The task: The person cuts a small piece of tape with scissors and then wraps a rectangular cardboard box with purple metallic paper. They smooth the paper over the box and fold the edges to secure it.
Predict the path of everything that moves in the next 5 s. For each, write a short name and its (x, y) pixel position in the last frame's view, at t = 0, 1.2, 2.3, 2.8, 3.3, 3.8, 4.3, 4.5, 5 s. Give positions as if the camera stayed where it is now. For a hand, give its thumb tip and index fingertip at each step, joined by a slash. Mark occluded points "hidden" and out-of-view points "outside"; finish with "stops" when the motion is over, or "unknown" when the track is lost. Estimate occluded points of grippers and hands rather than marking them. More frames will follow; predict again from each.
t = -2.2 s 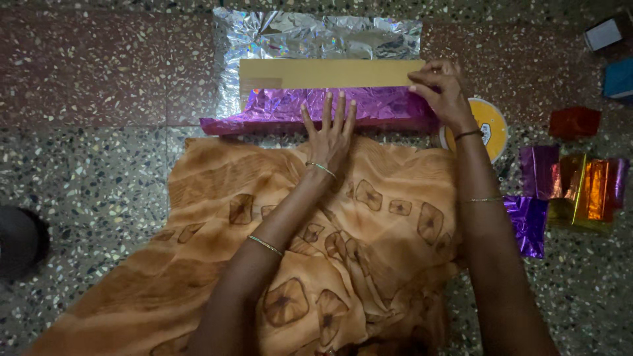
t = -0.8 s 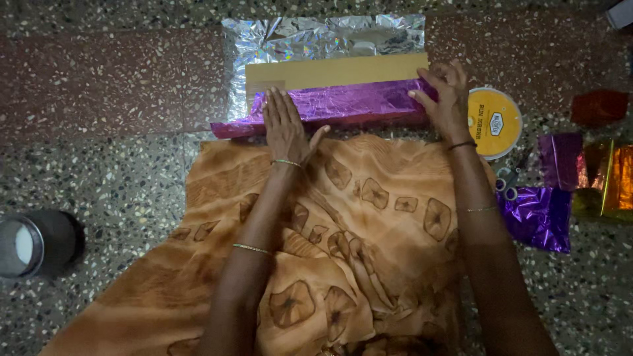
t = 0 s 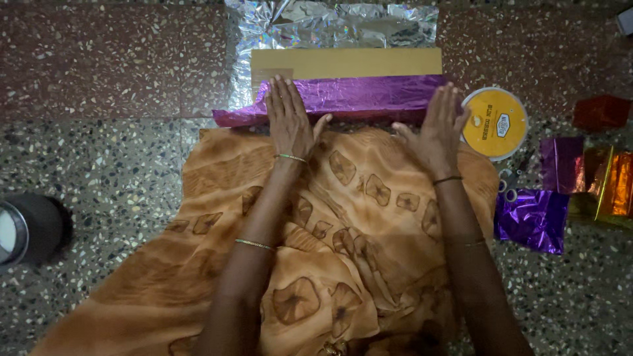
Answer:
long brown cardboard box: (346, 75) (352, 90) (352, 98) (349, 112) (351, 103) stops
purple and silver metallic wrapping sheet: (342, 95) (346, 109) (341, 119) (340, 132) (348, 123) stops
left hand: (332, 113)/(287, 80) (296, 82)/(283, 91) (279, 100)/(255, 66) (270, 109)/(253, 81) stops
right hand: (393, 125)/(444, 86) (360, 74)/(363, 65) (362, 89)/(362, 75) (402, 87)/(408, 62) (516, 145)/(527, 135) (525, 143)/(526, 140) (516, 144)/(523, 139) (519, 143)/(523, 139) (526, 142)/(527, 138)

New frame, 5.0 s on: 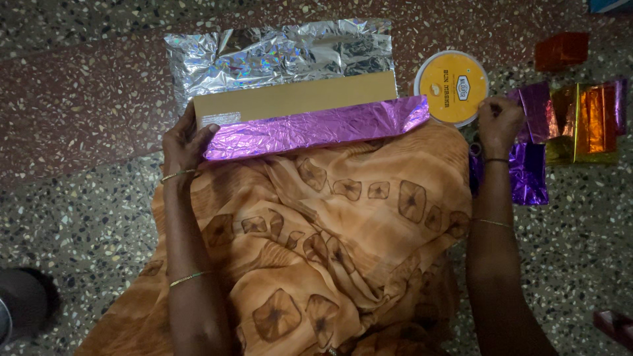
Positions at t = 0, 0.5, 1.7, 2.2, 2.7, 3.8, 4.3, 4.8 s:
long brown cardboard box: (298, 110) (295, 110) (282, 113) (283, 113) (284, 113) (296, 115) stops
left hand: (216, 127)/(193, 101) (217, 127)/(195, 101) (216, 118)/(197, 90) (216, 116)/(197, 88) (217, 117)/(197, 87) (193, 107)/(171, 87) (335, 166)/(319, 122) (256, 125)/(223, 98)
right hand: (485, 106)/(485, 102) (485, 105)/(486, 101) (214, 121)/(219, 113) (209, 118)/(215, 113) (214, 117)/(219, 107) (384, 89)/(388, 84) (332, 184)/(346, 131) (369, 135)/(398, 91)

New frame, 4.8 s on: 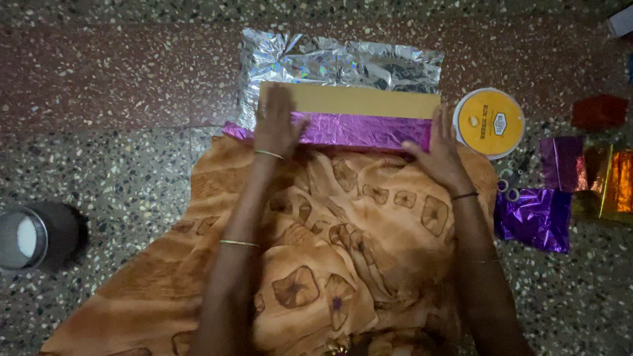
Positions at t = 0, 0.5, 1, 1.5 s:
long brown cardboard box: (350, 111) (350, 111) (348, 111) (345, 97)
purple and silver metallic wrapping sheet: (346, 129) (346, 129) (348, 128) (348, 114)
left hand: (305, 117)/(280, 88) (245, 120)/(220, 137) (263, 132)/(256, 140) (265, 121)/(263, 123)
right hand: (408, 142)/(441, 107) (424, 165)/(452, 142) (404, 152)/(420, 158) (418, 130)/(428, 129)

